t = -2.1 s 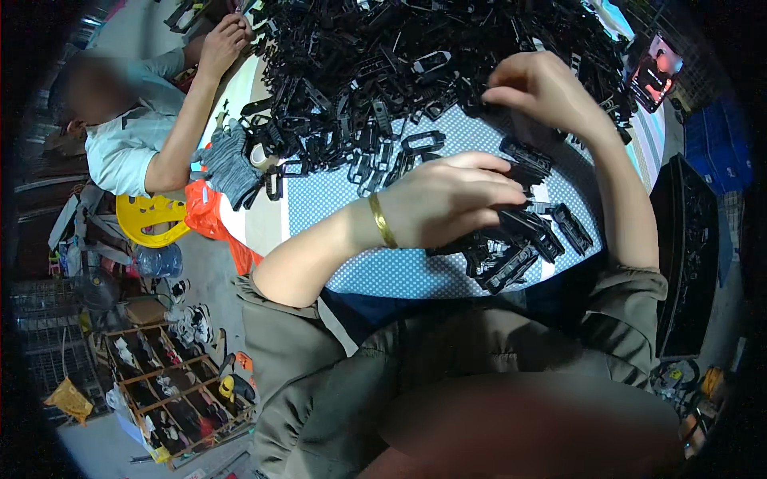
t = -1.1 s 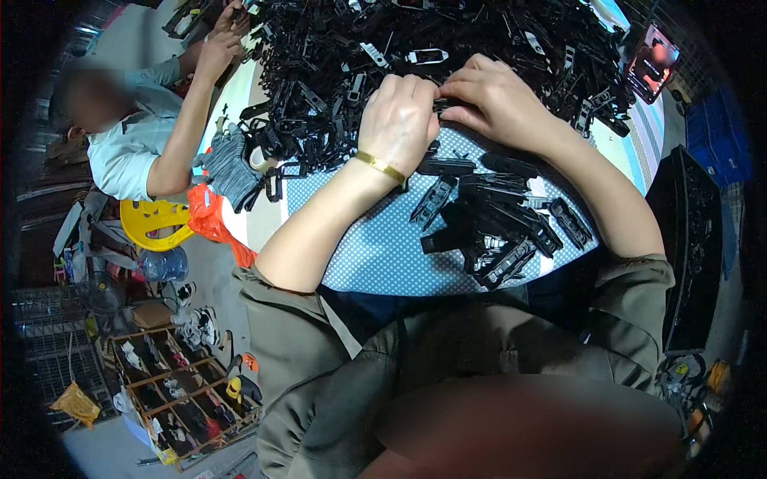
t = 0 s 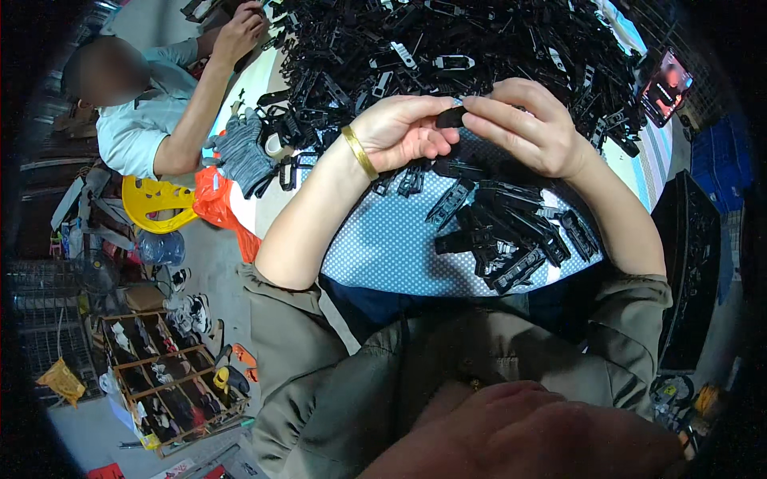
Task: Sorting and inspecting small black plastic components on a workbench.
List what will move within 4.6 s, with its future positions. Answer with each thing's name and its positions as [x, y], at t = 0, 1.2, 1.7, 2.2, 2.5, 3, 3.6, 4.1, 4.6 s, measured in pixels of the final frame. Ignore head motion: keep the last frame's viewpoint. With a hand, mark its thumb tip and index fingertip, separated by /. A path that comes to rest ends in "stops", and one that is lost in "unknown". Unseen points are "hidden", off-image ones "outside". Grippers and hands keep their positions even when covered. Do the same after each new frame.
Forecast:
black plastic clip body: [453, 117] [455, 90] [442, 87] [434, 65] [447, 83] [448, 94] [451, 95] [485, 187] [494, 159]
black plastic open frame: hidden [436, 150] [436, 150] [439, 143] [470, 107] [457, 95] [461, 97] hidden hidden
left hand: [442, 98]/[459, 116] [438, 90]/[443, 83] [441, 88]/[448, 70] [394, 63]/[408, 56] [424, 83]/[434, 69] [446, 99]/[441, 70] [451, 98]/[450, 65] [490, 200]/[514, 179] [439, 97]/[433, 79]
right hand: [497, 134]/[474, 113] [490, 103]/[478, 87] [471, 112]/[457, 90] [453, 149]/[438, 122] [487, 95]/[479, 81] [476, 87]/[481, 105] [483, 100]/[471, 87] [513, 95]/[509, 83] [508, 86]/[503, 72]

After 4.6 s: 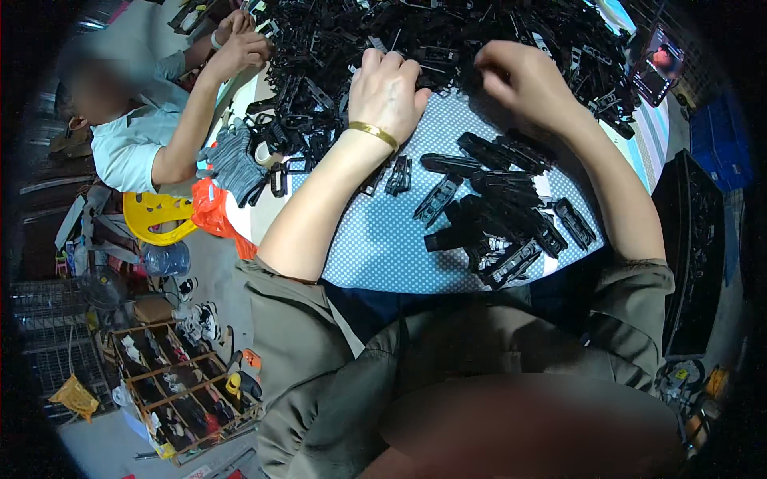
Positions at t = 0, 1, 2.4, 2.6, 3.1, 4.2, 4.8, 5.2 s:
black plastic clip body: hidden hidden [441, 77] [448, 81] [443, 87] [455, 86] [448, 83] [437, 80]
left hand: [423, 92]/[416, 74] [380, 62]/[385, 45] [441, 88]/[441, 66] [434, 85]/[440, 72] [429, 89]/[436, 74] [427, 84]/[440, 76] [421, 83]/[439, 73] [436, 85]/[430, 63]
right hand: [493, 76]/[487, 61] [488, 73]/[465, 61] [473, 81]/[461, 54] [475, 83]/[461, 58] [472, 92]/[457, 70] [504, 31]/[518, 11] [470, 86]/[465, 58] [460, 92]/[453, 67]

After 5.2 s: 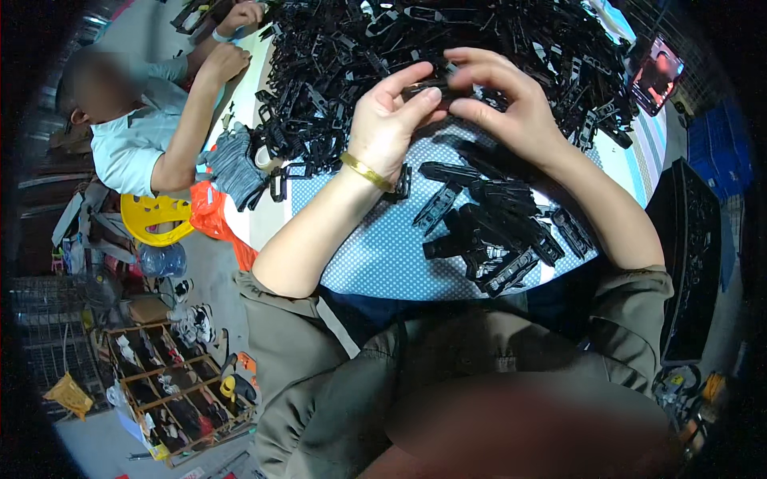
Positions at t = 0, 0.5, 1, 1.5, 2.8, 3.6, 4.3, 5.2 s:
black plastic clip body: [439, 89] [480, 126] [485, 160] [485, 160] [485, 160] [485, 160] [485, 160] hidden
black plastic clip body: hidden hidden hidden [456, 75] [446, 79] [442, 81] [445, 91] [450, 98]
left hand: [438, 94]/[432, 71] [474, 139]/[482, 100] [484, 147]/[495, 130] [450, 94]/[442, 62] [427, 91]/[430, 69] [421, 82]/[424, 66] [424, 89]/[429, 73] [429, 94]/[445, 83]
right hand: [462, 101]/[456, 76] [525, 61]/[520, 60] [575, 63]/[572, 36] [475, 94]/[461, 72] [474, 81]/[476, 80] [492, 63]/[507, 71] [476, 88]/[466, 76] [468, 103]/[459, 87]

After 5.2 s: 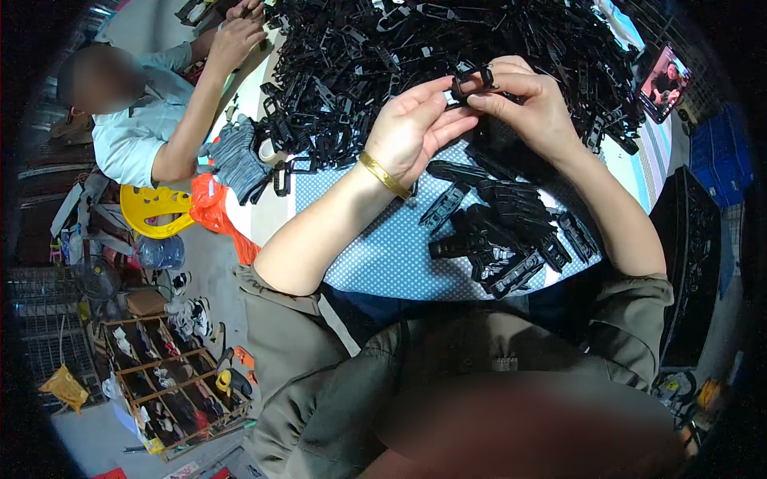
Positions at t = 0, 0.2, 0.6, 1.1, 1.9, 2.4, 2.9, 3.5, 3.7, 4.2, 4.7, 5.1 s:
black plastic clip body: [458, 97] [459, 96] [458, 94] [450, 68] [510, 208] [512, 195] hidden hidden hidden hidden hidden hidden
black plastic open frame: [472, 83] [468, 87] [470, 85] [456, 68] [517, 209] hidden hidden hidden hidden hidden hidden hidden
black plastic clip body: hidden hidden hidden hidden hidden [467, 113] [470, 106] [465, 98] [465, 96] [455, 105] [466, 103] [465, 95]
left hand: [439, 92]/[455, 82] [437, 90]/[457, 77] [436, 88]/[455, 77] [431, 75]/[429, 59] [503, 220]/[529, 190] [461, 110]/[466, 95] [443, 96]/[453, 91] [439, 92]/[451, 86] [439, 90]/[452, 82] [448, 98]/[452, 83] [448, 92]/[455, 83] [437, 89]/[454, 82]
right hand: [478, 102]/[470, 85] [475, 106]/[465, 90] [474, 106]/[466, 92] [491, 74]/[477, 56] [499, 122]/[485, 108] [539, 125]/[526, 110] [508, 98]/[490, 67] [479, 104]/[472, 82] [481, 101]/[473, 76] [470, 117]/[459, 90] [547, 19]/outside [505, 71]/[498, 35]

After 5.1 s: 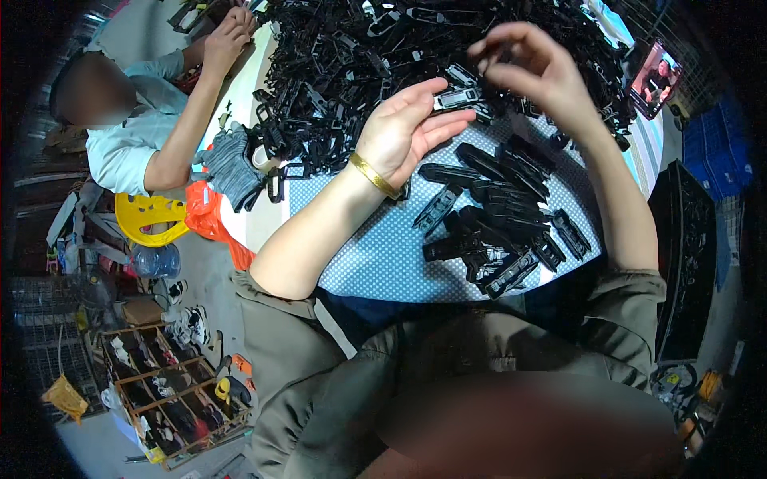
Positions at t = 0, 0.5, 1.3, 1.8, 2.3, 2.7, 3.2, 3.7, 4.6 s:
black plastic clip body: [455, 98] [459, 102] [451, 96] [496, 202] [563, 194] stops
black plastic open frame: [501, 56] [465, 99] [459, 97] hidden hidden hidden hidden hidden hidden
black plastic clip body: hidden hidden hidden hidden hidden hidden hidden [499, 14] [454, 72]
left hand: [427, 93]/[444, 86] [432, 92]/[451, 81] [449, 99]/[445, 60] [498, 227]/[535, 203] [447, 108]/[455, 101] [445, 64]/[444, 50] [532, 46]/[538, 40] [499, 24]/[495, 7] [439, 74]/[429, 67]
right hand: [494, 73]/[486, 38] [472, 110]/[465, 83] [480, 104]/[463, 82] [532, 83]/[529, 61] [507, 59]/[508, 42] [512, 66]/[503, 51] [579, 30]/[579, 27] [525, 37]/[524, 18] [485, 76]/[478, 62]

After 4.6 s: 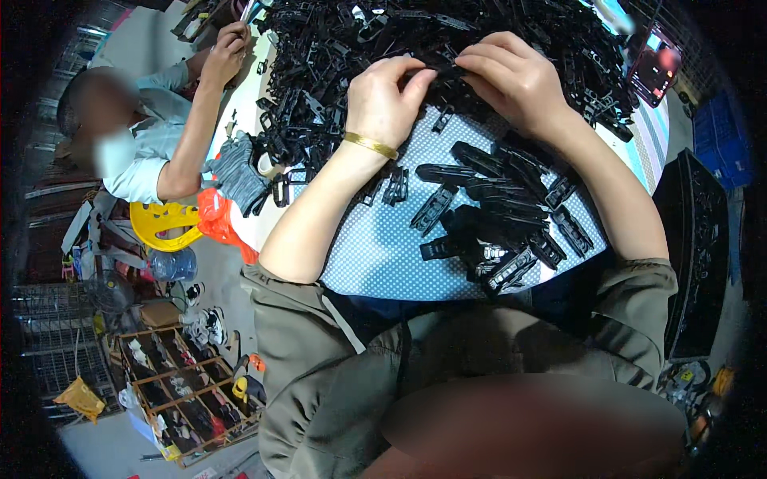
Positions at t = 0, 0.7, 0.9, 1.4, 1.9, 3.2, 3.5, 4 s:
black plastic clip body: [443, 72] [458, 80] [461, 81] [461, 82] [455, 75] [458, 94] [448, 80] [449, 87]
left hand: [429, 75]/[419, 69] [451, 106]/[445, 94] [455, 104]/[448, 89] [445, 101]/[437, 91] [447, 94]/[446, 90] [449, 95]/[455, 80] [426, 80]/[438, 73] [428, 84]/[443, 76]
right hand: [476, 74]/[466, 60] [458, 95]/[474, 92] [467, 98]/[478, 94] [470, 89]/[462, 68] [465, 78]/[459, 66] [463, 99]/[459, 72] [471, 79]/[460, 51] [468, 91]/[458, 66]

